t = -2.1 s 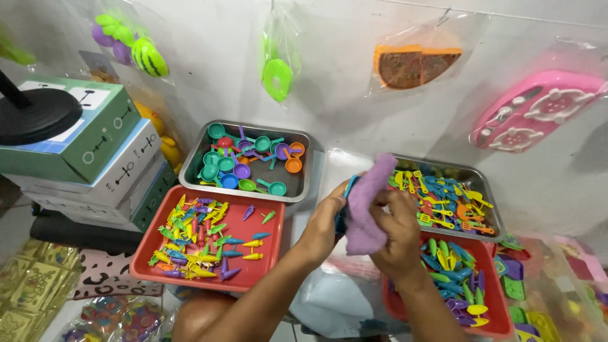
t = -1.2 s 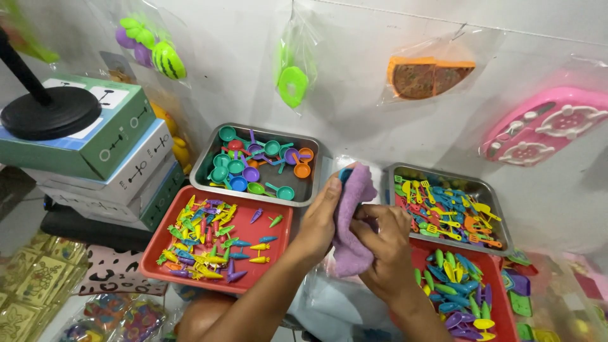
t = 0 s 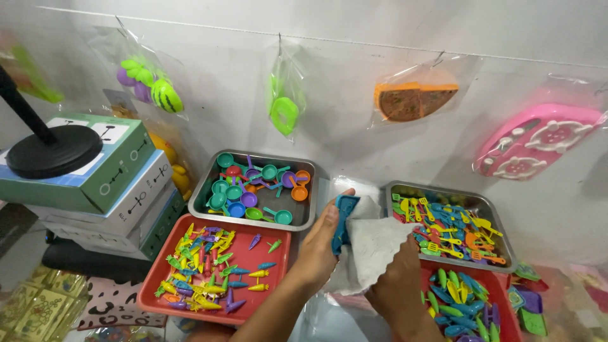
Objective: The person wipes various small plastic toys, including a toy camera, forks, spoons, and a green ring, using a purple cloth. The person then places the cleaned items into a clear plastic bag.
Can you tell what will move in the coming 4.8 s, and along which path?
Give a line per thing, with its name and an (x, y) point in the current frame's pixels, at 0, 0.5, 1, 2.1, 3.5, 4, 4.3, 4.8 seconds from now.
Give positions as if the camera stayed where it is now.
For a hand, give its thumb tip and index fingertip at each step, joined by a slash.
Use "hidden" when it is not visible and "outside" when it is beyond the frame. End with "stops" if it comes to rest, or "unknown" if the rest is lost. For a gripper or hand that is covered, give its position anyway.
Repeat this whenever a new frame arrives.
purple and white cloth: (373, 250) (369, 249) (378, 238) (458, 215) hidden hidden hidden (310, 235)
blue toy stove: (343, 221) (341, 224) (350, 228) (359, 227) (333, 232) stops
small green toy pot: hidden hidden hidden hidden outside outside outside (488, 237)
left hand: (333, 205)/(351, 191) (336, 207)/(359, 196) (346, 214)/(365, 198) (364, 247)/(367, 206) unknown
right hand: (349, 255)/(358, 232) (371, 263)/(377, 232) (353, 262)/(364, 239) (436, 229)/(442, 221) outside (607, 333)/outside outside (509, 245)/(493, 228)

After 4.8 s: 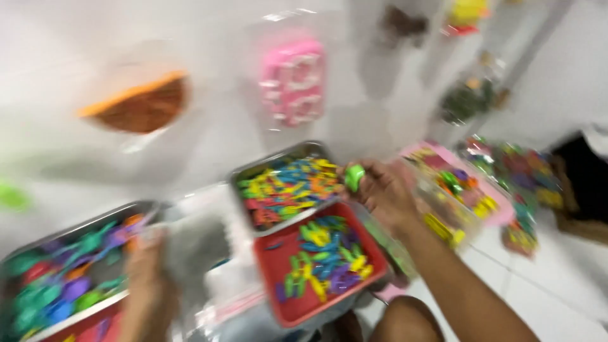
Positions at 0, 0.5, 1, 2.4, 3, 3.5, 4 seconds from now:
purple and white cloth: (195, 249) (257, 239) (234, 230) (240, 237) (245, 258) (243, 268) (235, 260)
small green toy pot: (354, 177) (321, 191) (280, 209) (257, 228) hidden hidden hidden
left hand: (166, 250)/(170, 236) (252, 265)/(257, 252) (248, 255)/(262, 245) (249, 245)/(254, 227) (232, 234)/(250, 248) (225, 229)/(255, 246) (236, 228)/(236, 244)
right hand: (365, 179)/(354, 168) (283, 232)/(267, 223) (275, 231)/(274, 199) (250, 247)/(257, 219) (242, 244)/(254, 210) (244, 253)/(249, 204) (248, 253)/(260, 209)

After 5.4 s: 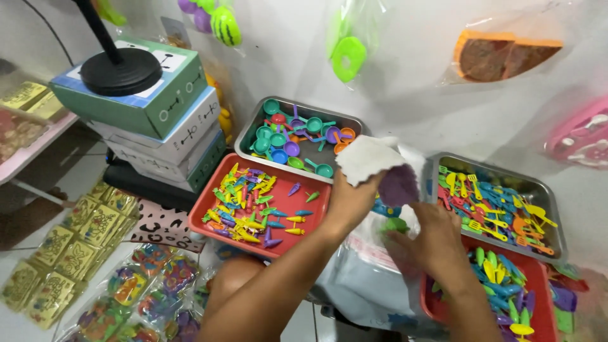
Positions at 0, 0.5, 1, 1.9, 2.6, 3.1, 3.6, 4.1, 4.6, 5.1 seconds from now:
purple and white cloth: (380, 168) (442, 218) (462, 218) (407, 220) (416, 221) (433, 212) (528, 206) outside outside outside
teal toy frying pan: (324, 170) (324, 170) (324, 170) hidden hidden hidden (370, 223) (351, 210) stops
left hand: (386, 167)/(373, 146) (400, 205)/(407, 196) (310, 165)/(313, 154) (386, 220)/(386, 223) (401, 212)/(406, 220) (415, 216)/(417, 218) (378, 208)/(375, 199) (454, 202)/(469, 202) (487, 205)/(470, 199) (514, 186)/(513, 186)
right hand: (390, 234)/(409, 196) (463, 202)/(456, 193) (505, 204)/(485, 190) (418, 225)/(409, 210) (432, 211)/(423, 204) (444, 209)/(439, 201) (561, 212)/(541, 190) outside outside outside

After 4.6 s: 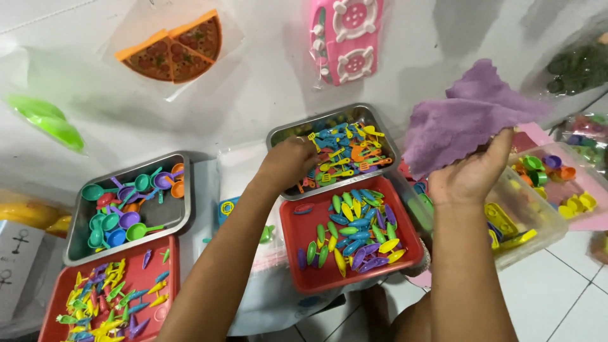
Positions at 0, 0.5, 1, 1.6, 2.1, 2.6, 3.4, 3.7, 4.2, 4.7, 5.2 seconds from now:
purple and white cloth: (467, 119) (416, 119) (280, 186) (258, 180) (241, 198) (271, 183) (284, 166) (261, 192) (266, 182) (267, 184) (259, 188)
red toy utensil set: hidden (310, 135) (256, 189) (245, 196) (237, 208) (238, 202) (227, 198) (226, 193) (232, 199) (232, 202) (237, 199)
left hand: (321, 157)/(310, 160) (299, 142)/(302, 141) (250, 181)/(252, 171) (247, 219)/(240, 206) (233, 232)/(235, 239) (240, 229)/(242, 231) (235, 230)/(235, 238) (242, 229)/(239, 233) (230, 224)/(240, 233) (229, 228)/(240, 241) (235, 227)/(245, 239)
right hand: (509, 123)/(483, 100) (438, 123)/(421, 113) (280, 180)/(284, 160) (243, 192)/(253, 189) (214, 201)/(226, 191) (262, 195)/(264, 194) (288, 166)/(283, 169) (256, 202)/(259, 191) (264, 196)/(270, 191) (265, 202)/(267, 193) (257, 205)/(261, 196)

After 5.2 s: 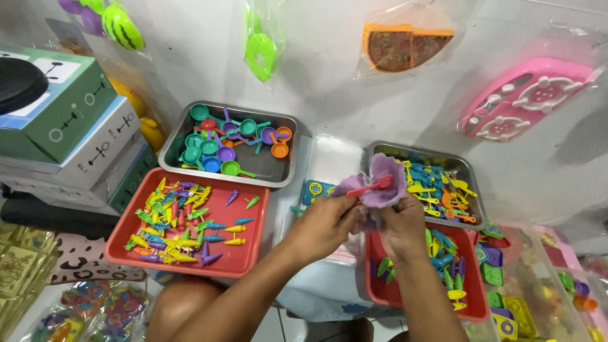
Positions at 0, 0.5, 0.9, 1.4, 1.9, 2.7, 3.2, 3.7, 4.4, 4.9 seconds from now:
purple and white cloth: (378, 186) (388, 185) (397, 185) (388, 191) (374, 209) (403, 179) (381, 191) (388, 199) (379, 206) (405, 190)
red toy utensil set: (371, 187) (373, 187) (370, 190) hidden hidden (360, 185) (360, 158) (354, 175) (349, 177) (359, 184)
left hand: (358, 211)/(357, 225) (366, 215)/(365, 233) (361, 211)/(359, 219) (364, 206)/(360, 208) (350, 204)/(352, 204) (342, 183)/(348, 187) (335, 166)/(350, 166) (359, 188)/(357, 181) (362, 185)/(360, 181) (366, 201)/(362, 192)
right hand: (368, 200)/(376, 194) (375, 198)/(382, 193) (385, 195)/(393, 193) (376, 203)/(385, 200) (373, 208)/(373, 214) (438, 175)/(405, 193) (397, 190)/(378, 182) (363, 198)/(368, 191) (360, 197)/(372, 199) (405, 190)/(399, 202)

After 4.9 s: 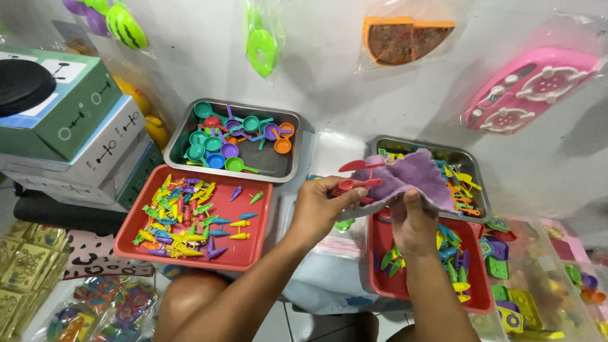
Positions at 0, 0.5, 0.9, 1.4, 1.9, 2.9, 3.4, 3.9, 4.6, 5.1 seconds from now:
purple and white cloth: (407, 182) (414, 189) (402, 204) (410, 179) (419, 186) (380, 184) (376, 187) (386, 189) (391, 187) (377, 199)
red toy utensil set: (360, 177) (372, 181) (367, 193) (328, 197) (328, 197) hidden hidden hidden hidden hidden
green toy vegetable pair: hidden hidden hidden hidden hidden (360, 177) (352, 185) (361, 189) (362, 193) (332, 201)
left hand: (368, 193)/(363, 185) (370, 193)/(353, 163) (363, 190)/(366, 187) (343, 194)/(336, 170) (208, 200)/(211, 192) (352, 179)/(350, 171) (352, 192)/(348, 185) (360, 197)/(358, 189) (358, 194)/(357, 185) (358, 200)/(347, 177)
right hand: (406, 182)/(401, 195) (384, 189)/(396, 193) (392, 181)/(398, 180) (448, 178)/(435, 173) (450, 177)/(437, 160) (464, 192)/(396, 153) (356, 199)/(362, 176) (362, 194)/(374, 177) (420, 173)/(400, 157) (367, 204)/(373, 192)

